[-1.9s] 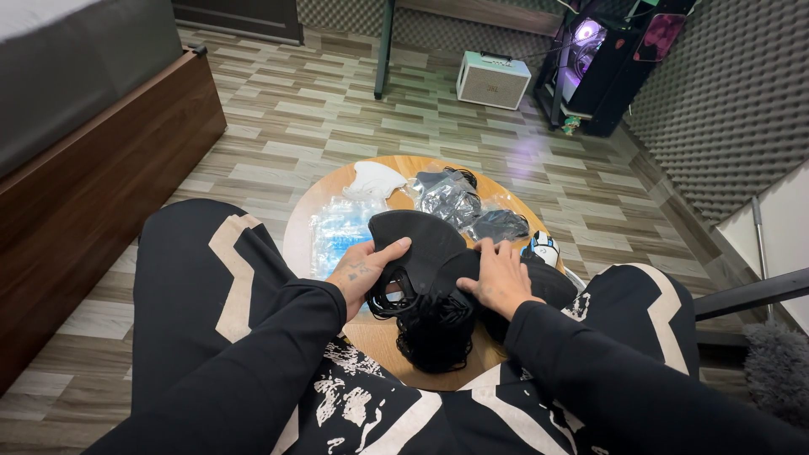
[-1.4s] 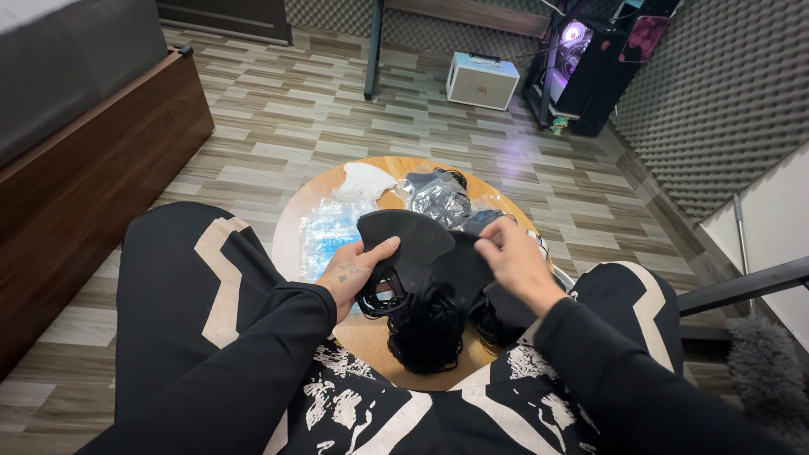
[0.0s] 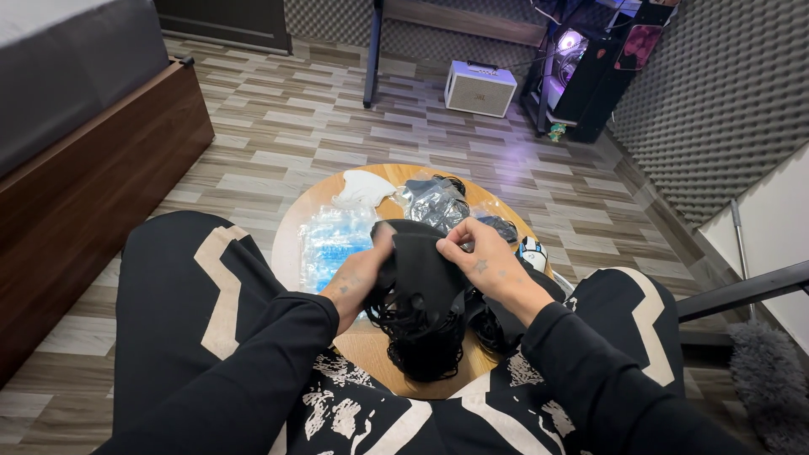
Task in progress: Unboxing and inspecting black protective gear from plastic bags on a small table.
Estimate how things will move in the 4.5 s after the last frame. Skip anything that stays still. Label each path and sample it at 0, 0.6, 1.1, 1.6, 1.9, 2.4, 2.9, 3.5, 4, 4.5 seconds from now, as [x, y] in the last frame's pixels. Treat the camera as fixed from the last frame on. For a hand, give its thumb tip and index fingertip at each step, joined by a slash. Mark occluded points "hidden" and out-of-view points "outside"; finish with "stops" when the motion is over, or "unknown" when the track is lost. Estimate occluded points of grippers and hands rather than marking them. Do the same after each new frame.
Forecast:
black face mask: hidden hidden hidden hidden hidden [447, 284] [452, 283] [491, 276] [419, 273] [418, 268]
left hand: [390, 224]/[399, 249] [398, 220]/[393, 240] [390, 230]/[402, 234] [408, 245]/[406, 258] [403, 254]/[396, 263] [393, 250]/[380, 257] [395, 250]/[377, 256] [393, 246]/[377, 253] [394, 252]/[381, 254] [403, 256]/[398, 260]
right hand: [438, 246]/[448, 248] [435, 242]/[434, 233] [433, 240]/[429, 252] [426, 234]/[424, 242] [449, 219]/[434, 237] [451, 293]/[464, 261] [465, 273]/[476, 267] [513, 256]/[505, 246] [448, 261]/[441, 258] [434, 250]/[441, 247]

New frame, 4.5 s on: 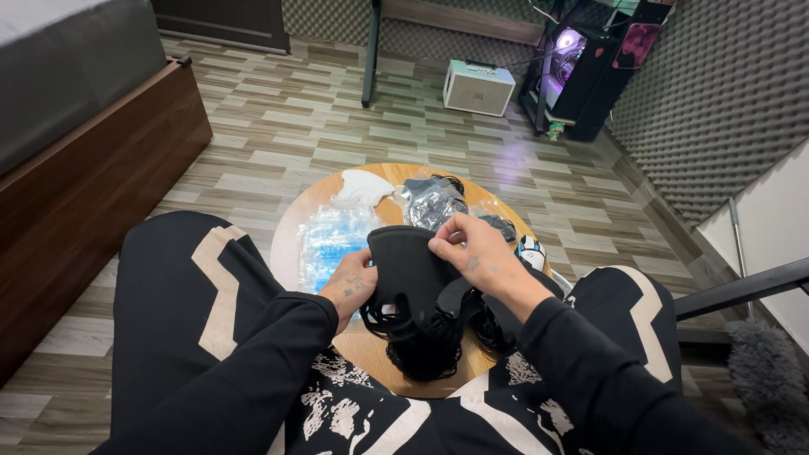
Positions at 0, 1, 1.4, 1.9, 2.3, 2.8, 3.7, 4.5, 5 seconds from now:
stack of black face masks: [401, 278] [412, 272] [409, 274] [413, 268] [406, 266] [398, 264] [393, 259] [396, 268] [402, 266]
black face mask: hidden hidden hidden hidden hidden [443, 286] [451, 269] [414, 259] [415, 258]
left hand: [400, 256]/[395, 259] [381, 222]/[393, 223] [378, 222]/[392, 229] [387, 234]/[395, 252] [394, 255]/[389, 264] [391, 251]/[384, 260] [389, 247]/[381, 256] [394, 254]/[391, 257] [370, 213]/[397, 242]
right hand: [431, 250]/[438, 247] [434, 238]/[427, 251] [431, 239]/[423, 262] [434, 225]/[430, 247] [453, 226]/[442, 246] [450, 287]/[460, 261] [470, 246]/[465, 242] [430, 240]/[432, 232] [433, 235]/[441, 230]

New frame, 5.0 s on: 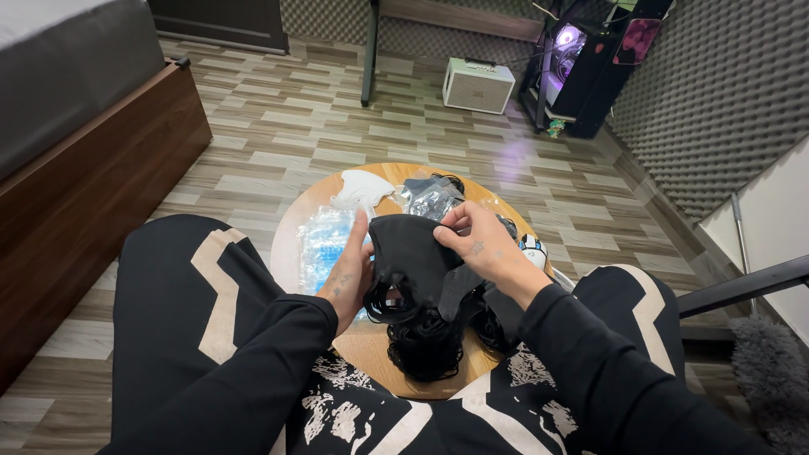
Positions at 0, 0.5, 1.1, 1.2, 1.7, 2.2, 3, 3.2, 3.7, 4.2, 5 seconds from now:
stack of black face masks: [404, 265] [417, 268] [413, 267] [416, 267] [425, 252] [454, 257] [463, 262] [468, 258] [457, 256] [456, 260] [467, 233]
clear plastic bag: [330, 248] [330, 248] [330, 248] [330, 248] [330, 248] [330, 248] [357, 262] [369, 243] [402, 252] [427, 263] [449, 261]
left hand: [372, 212]/[399, 241] [403, 240]/[395, 246] [378, 218]/[393, 218] [387, 219]/[398, 219] [408, 234]/[399, 232] [325, 262]/[301, 268] [314, 254]/[306, 252] [344, 224]/[336, 216] [382, 219]/[374, 220] [389, 238]/[383, 233] [418, 258]/[413, 243]
right hand: [436, 234]/[443, 229] [425, 234]/[428, 240] [436, 232]/[426, 244] [435, 235]/[427, 239] [445, 237]/[446, 242] [467, 245]/[470, 257] [477, 250]/[475, 255] [480, 245]/[479, 250] [472, 245]/[472, 247] [466, 251]/[467, 248] [472, 225]/[470, 211]

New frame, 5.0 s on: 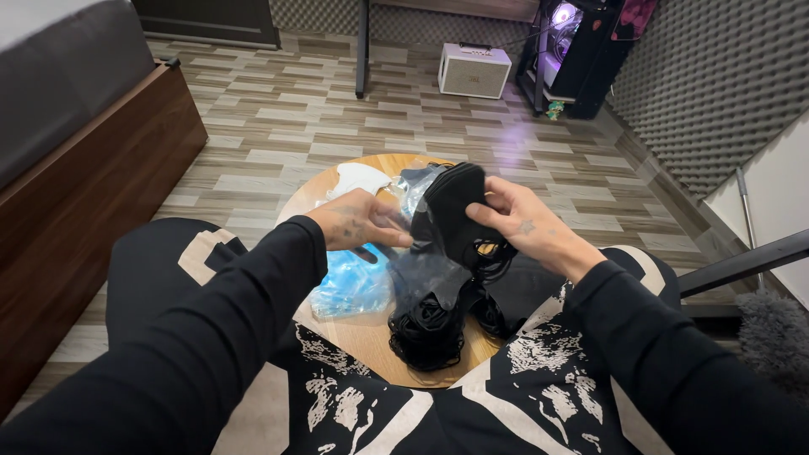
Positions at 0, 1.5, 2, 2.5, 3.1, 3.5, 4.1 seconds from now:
stack of black face masks: [460, 217] [435, 234] [434, 226] [399, 211] [429, 215] [432, 236] [491, 196]
clear plastic bag: [422, 244] [422, 237] [431, 229] [395, 206] [425, 206] [425, 228] [493, 199]
left hand: [411, 245]/[407, 231] [414, 223]/[402, 217] [434, 216]/[416, 215] [405, 198]/[382, 202] [401, 187]/[389, 196] [407, 240]/[402, 243] [371, 199]/[368, 206]
right hand: [464, 208]/[462, 194] [461, 227]/[459, 232] [457, 214]/[450, 217] [475, 230]/[462, 234] [465, 206]/[467, 212] [474, 228]/[476, 250] [523, 202]/[530, 209]

